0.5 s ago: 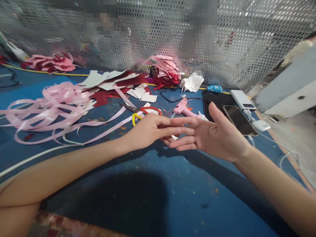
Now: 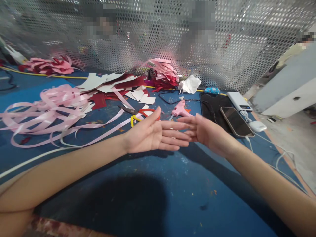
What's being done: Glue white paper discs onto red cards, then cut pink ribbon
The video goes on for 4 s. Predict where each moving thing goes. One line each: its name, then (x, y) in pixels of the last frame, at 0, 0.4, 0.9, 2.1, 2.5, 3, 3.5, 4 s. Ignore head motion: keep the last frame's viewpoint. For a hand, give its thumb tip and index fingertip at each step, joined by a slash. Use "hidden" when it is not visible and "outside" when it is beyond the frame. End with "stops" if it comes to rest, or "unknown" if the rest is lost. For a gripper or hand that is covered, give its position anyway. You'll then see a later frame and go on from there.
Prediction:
left hand: (164, 107)/(188, 129) (161, 110)/(193, 133) (162, 107)/(184, 122) (173, 130)/(171, 133) (173, 125)/(183, 133) (180, 141)/(181, 141) (179, 145)/(173, 145) (183, 146)/(172, 148)
right hand: (192, 117)/(176, 122) (173, 149)/(164, 138) (194, 115)/(191, 120) (190, 128)/(189, 124) (182, 139)/(178, 139) (181, 143)/(179, 127) (173, 149)/(169, 140) (174, 140)/(173, 143)

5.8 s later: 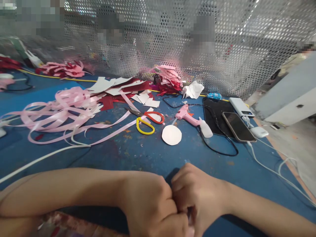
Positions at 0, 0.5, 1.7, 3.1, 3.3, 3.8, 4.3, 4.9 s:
left hand: (185, 219)/(171, 219) (183, 155)/(177, 157) (168, 121)/(183, 132) (158, 117)/(195, 143) (147, 118)/(195, 134) (157, 119)/(198, 144) (156, 122)/(203, 152) (154, 110)/(190, 137)
right hand: outside/(191, 211) (189, 135)/(194, 146) (190, 134)/(197, 148) (186, 171)/(193, 180) (182, 154)/(194, 165) (186, 170)/(199, 189) (191, 178)/(198, 203) (188, 159)/(195, 173)

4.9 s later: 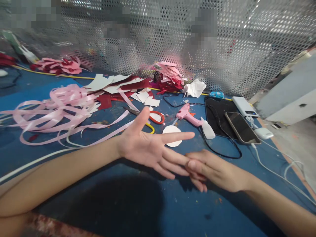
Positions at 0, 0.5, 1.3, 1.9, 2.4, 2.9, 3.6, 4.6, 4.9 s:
small white glue bottle with yellow label: (208, 129) (208, 129) (208, 129) (208, 129) (208, 129) (208, 129) (208, 129) (207, 128) (218, 121)
left hand: (154, 111)/(193, 140) (160, 116)/(194, 144) (157, 120)/(194, 147) (192, 185)/(194, 147) (190, 186)/(192, 170) (186, 183)/(192, 164) (186, 159)/(185, 158) (144, 96)/(148, 102) (167, 139)/(173, 114)
right hand: (190, 165)/(199, 180) (186, 156)/(199, 178) (193, 172)/(184, 199) (179, 156)/(175, 163) (175, 167)/(176, 179) (176, 164)/(192, 172) (181, 158)/(193, 165) (202, 131)/(212, 128) (215, 125)/(221, 121)

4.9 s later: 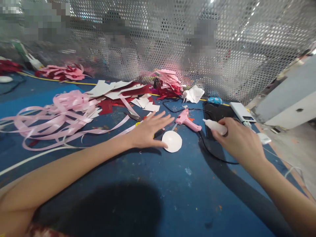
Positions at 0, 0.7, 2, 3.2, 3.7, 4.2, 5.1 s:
white paper disc with red printed reverse: (172, 142) (180, 167) (178, 171) (181, 170) (181, 167) (183, 160) (169, 129)
round red card with gold lettering: hidden hidden hidden hidden hidden (185, 175) (179, 142)
small white glue bottle with yellow label: (216, 127) (227, 131) (199, 159) (192, 165) (195, 172) (206, 133) (207, 140)
left hand: (167, 145)/(173, 120) (178, 188)/(188, 151) (177, 189)/(185, 141) (178, 190)/(189, 143) (179, 186)/(186, 138) (179, 179)/(180, 133) (161, 130)/(171, 123)
right hand: (214, 130)/(219, 127) (226, 138)/(225, 123) (192, 145)/(205, 155) (178, 156)/(195, 167) (179, 161)/(197, 171) (215, 137)/(205, 132) (182, 151)/(184, 153)

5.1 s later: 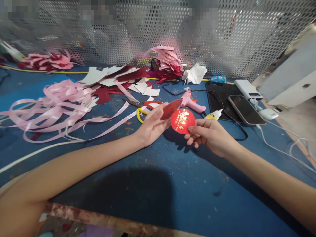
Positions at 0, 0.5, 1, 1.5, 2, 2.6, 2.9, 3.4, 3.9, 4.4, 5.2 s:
white paper disc with red printed reverse: (171, 109) (164, 105) (162, 143) stops
round red card with gold lettering: (183, 121) (184, 121) (194, 156) stops
small white glue bottle with yellow label: (213, 117) (213, 117) (213, 117) (217, 119) (204, 128) (202, 110) (223, 120) (229, 156) (222, 151) (238, 161) (225, 155)
left hand: (163, 109)/(172, 103) (154, 99)/(170, 104) (160, 158)/(167, 127) (153, 141)/(158, 120) (216, 129)/(219, 116) (225, 102)/(220, 91) (246, 115)/(226, 86) (239, 138)/(227, 103) (226, 135)/(223, 119) (229, 140)/(220, 141) (232, 131)/(222, 125)
right hand: (187, 129)/(189, 131) (188, 129)/(190, 130) (220, 130)/(216, 122) (220, 117)/(211, 118) (195, 131)/(194, 132) (213, 105)/(210, 93) (251, 116)/(233, 84) (232, 209)/(218, 94) (207, 155)/(193, 121) (219, 145)/(207, 135) (232, 121)/(206, 125)

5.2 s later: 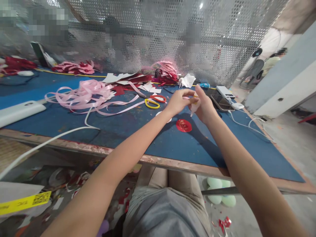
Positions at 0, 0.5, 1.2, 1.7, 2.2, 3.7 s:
small white glue bottle with yellow label: (195, 104) (200, 99) (192, 105) (190, 104) (189, 105) (188, 102)
left hand: (201, 98)/(197, 98) (201, 104)/(199, 89) (196, 107)/(197, 101) (190, 107)/(193, 103) (190, 108)/(189, 110) (195, 98)/(194, 97)
right hand: (196, 86)/(187, 96) (209, 82)/(199, 96) (196, 88)/(194, 100) (190, 93)/(192, 101) (188, 96)/(192, 102) (207, 85)/(202, 100)

